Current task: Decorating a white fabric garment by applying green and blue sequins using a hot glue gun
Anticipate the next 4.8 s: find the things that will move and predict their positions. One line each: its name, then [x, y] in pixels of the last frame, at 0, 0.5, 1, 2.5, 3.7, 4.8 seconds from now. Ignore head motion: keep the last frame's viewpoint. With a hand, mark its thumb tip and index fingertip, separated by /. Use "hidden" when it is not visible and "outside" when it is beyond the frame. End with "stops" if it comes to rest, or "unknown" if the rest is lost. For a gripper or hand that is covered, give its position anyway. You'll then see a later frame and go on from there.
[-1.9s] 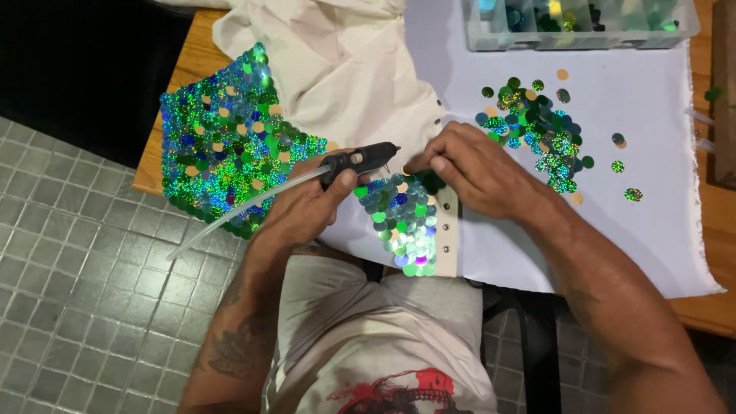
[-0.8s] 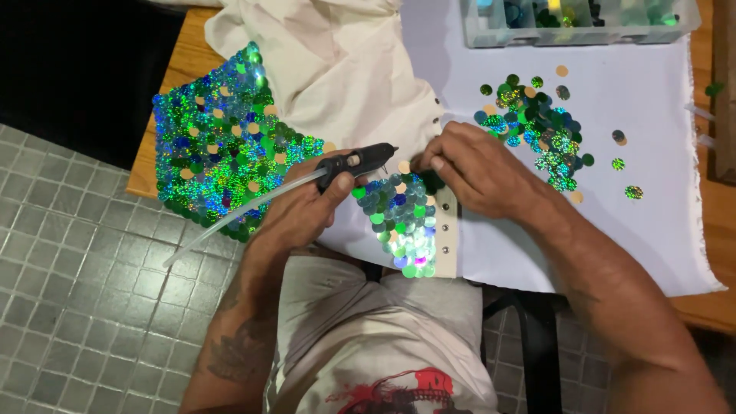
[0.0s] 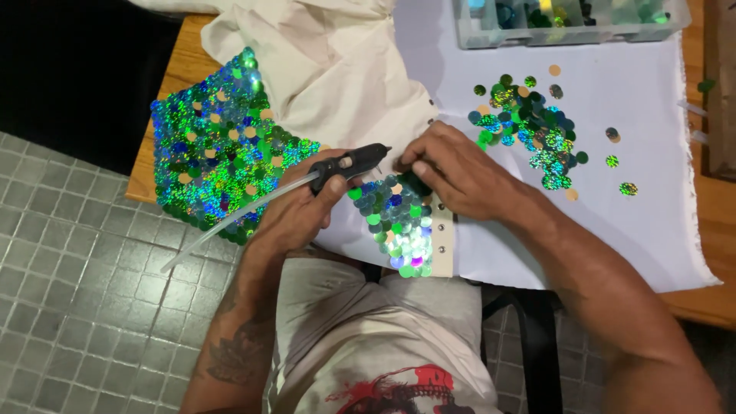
black hot glue gun: [348, 166] [344, 169] [345, 171] [367, 175] [333, 167] [334, 167]
blue round sequin: hidden [477, 118] [472, 123] [451, 135] [409, 166] [426, 174]
left hand: [340, 177]/[356, 155] [337, 186]/[350, 170] [339, 186]/[357, 173] [393, 179]/[352, 186] [330, 183]/[337, 186] [330, 186]/[348, 182]
right hand: [410, 164]/[405, 159] [497, 114]/[492, 116] [476, 132]/[476, 116] [461, 132]/[459, 131] [416, 150]/[411, 156] [566, 88]/[556, 90]

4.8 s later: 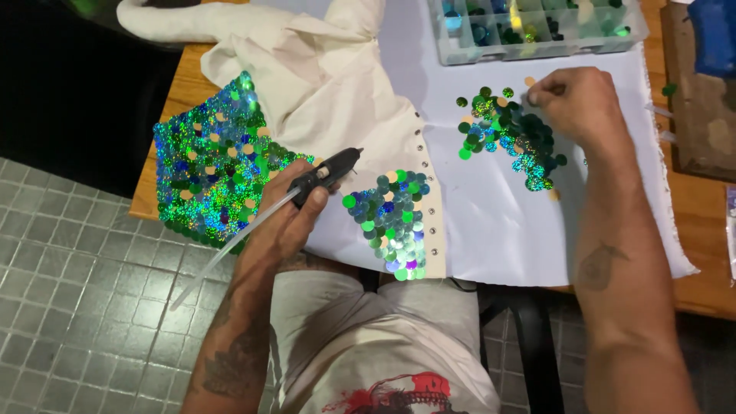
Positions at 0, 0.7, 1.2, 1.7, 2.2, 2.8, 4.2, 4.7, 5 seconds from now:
black hot glue gun: [325, 175] [325, 176] [336, 193] [344, 189] [348, 187] [327, 181] stops
gray-blue round sequin: [529, 100] [515, 111] [474, 116] [389, 173] [388, 173] [378, 183] [374, 184] [382, 180] [382, 180]
left hand: [321, 191]/[339, 189] [322, 193]/[340, 189] [341, 205]/[326, 206] [350, 197]/[326, 198] [363, 193]/[330, 198] [323, 197]/[317, 200] [317, 185]/[329, 196] [320, 194]/[334, 197] [318, 194]/[336, 196]
right hand: [538, 96]/[530, 97] [523, 107]/[527, 113] [480, 113]/[482, 112] [396, 170]/[394, 165] [391, 176]/[388, 174] [386, 178]/[388, 175] [371, 181]/[396, 175] [560, 102]/[551, 102] [536, 115]/[525, 96]

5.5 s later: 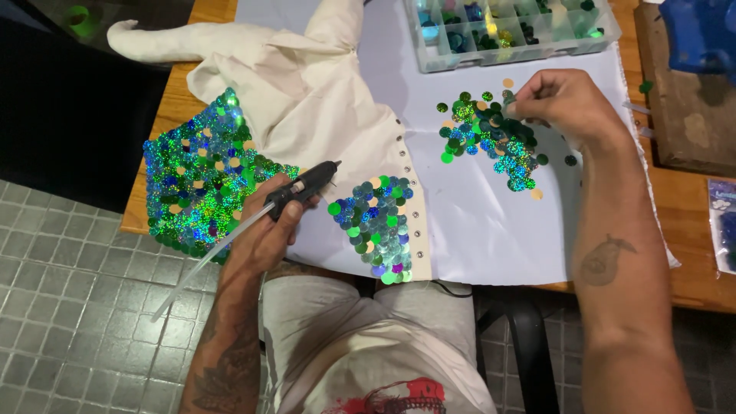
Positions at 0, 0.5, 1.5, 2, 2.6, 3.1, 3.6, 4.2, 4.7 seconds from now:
black hot glue gun: [301, 189] [301, 187] [307, 204] [313, 203] [320, 195] [316, 199] [290, 183] [294, 184] [296, 187]
silvery teal round sequin: [507, 109] [508, 96] [400, 143] [350, 192] [351, 189] [350, 192] [340, 198] [341, 193] [346, 194]
left hand: [295, 204]/[317, 204] [293, 203]/[315, 205] [308, 220]/[304, 215] [321, 212]/[304, 214] [335, 202]/[306, 205] [336, 203]/[302, 211] [291, 192]/[300, 200] [292, 196]/[309, 200] [295, 200]/[315, 201]
right hand: [508, 110]/[518, 107] [509, 82]/[508, 95] [413, 150]/[414, 139] [362, 186]/[363, 185] [362, 181]/[363, 184] [358, 183]/[364, 186] [348, 192]/[354, 191] [347, 191]/[354, 184] [429, 97]/[428, 87]

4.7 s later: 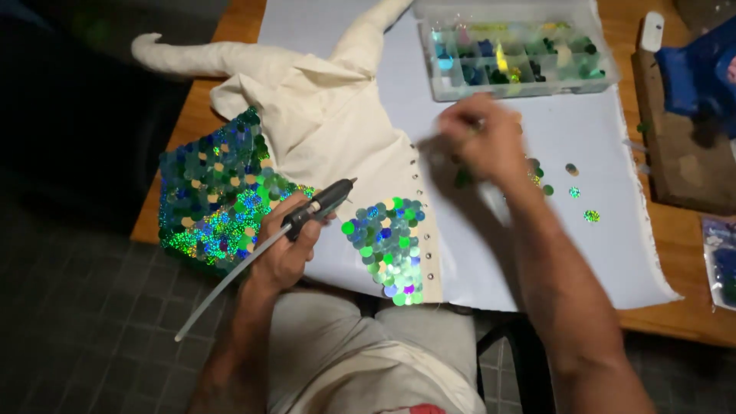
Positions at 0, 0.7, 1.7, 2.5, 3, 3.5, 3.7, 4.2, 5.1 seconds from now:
black hot glue gun: [317, 207] [326, 218] [329, 217] [325, 228] [296, 209] stops
shiny green round sequin: hidden [490, 132] [407, 172] [386, 193] [349, 217] stops
left hand: [317, 221]/[334, 220] [325, 233]/[317, 240] [336, 223]/[310, 237] [335, 234]/[300, 247] [297, 223]/[319, 215] stops
right hand: [442, 124]/[442, 115] [497, 135]/[498, 134] [415, 172]/[412, 166] [391, 193]/[389, 189] [351, 217]/[355, 213] [356, 213]/[358, 209] [353, 214]/[361, 208] [352, 216]/[363, 208] [458, 191]/[459, 179]

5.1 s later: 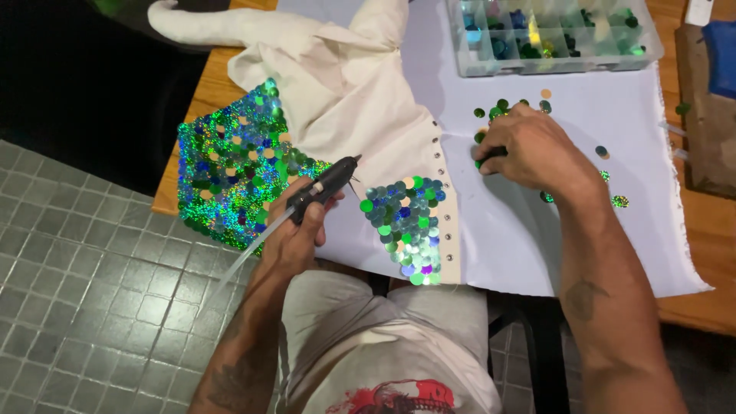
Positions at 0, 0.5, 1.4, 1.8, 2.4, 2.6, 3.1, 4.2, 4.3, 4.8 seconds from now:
black hot glue gun: [323, 187] [326, 188] [330, 210] [334, 206] [337, 206] [322, 203] [317, 182] stops
bright green round sequin: [481, 166] [498, 185] [489, 263] [412, 172] [395, 170] [381, 185] [366, 192] [365, 197] stops
left hand: [322, 202]/[345, 197] [324, 207]/[345, 200] [335, 219]/[317, 228] [344, 213]/[321, 227] [345, 211]/[316, 229] [326, 211]/[306, 221] [313, 193]/[335, 194] [310, 195]/[333, 199] stops
right hand: [482, 172]/[484, 160] [489, 232]/[493, 222] [486, 267]/[489, 257] [413, 173]/[415, 173] [397, 170]/[396, 169] [384, 182]/[388, 180] [367, 188]/[372, 185] [378, 197]/[375, 191] [383, 185]/[384, 181] [371, 198]/[376, 194]

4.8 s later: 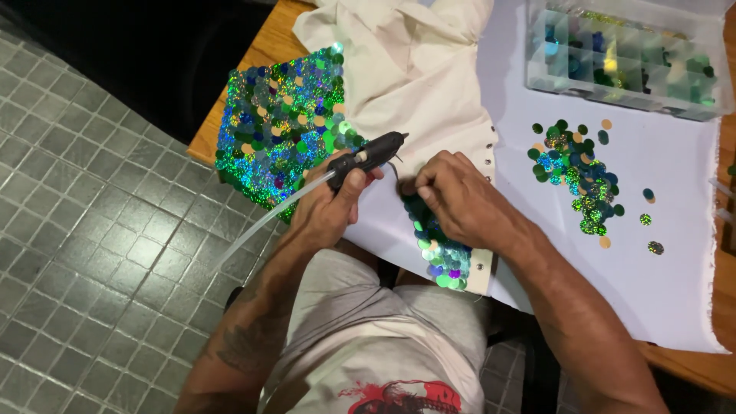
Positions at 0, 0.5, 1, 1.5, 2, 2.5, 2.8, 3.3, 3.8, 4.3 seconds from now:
black hot glue gun: [365, 159] [395, 189] [401, 190] [392, 177] [379, 164] [385, 168] [418, 178] [487, 175] stops
dark green round sequin: hidden [536, 115] [525, 123] [468, 183] [471, 177] [460, 185] [493, 163] stops
left hand: [359, 169]/[378, 179] [394, 198]/[394, 204] [404, 205]/[384, 205] [389, 185]/[380, 216] [375, 171]/[397, 186] [389, 176]/[406, 188] [422, 189]/[409, 199] [510, 183]/[456, 200] [508, 170]/[455, 195] [507, 180]/[448, 200]
right hand: [418, 188]/[424, 186] [546, 117]/[548, 114] [538, 126]/[536, 131] [497, 174]/[492, 178] [487, 175]/[484, 175] [478, 186]/[476, 184] [501, 164]/[504, 164] stops

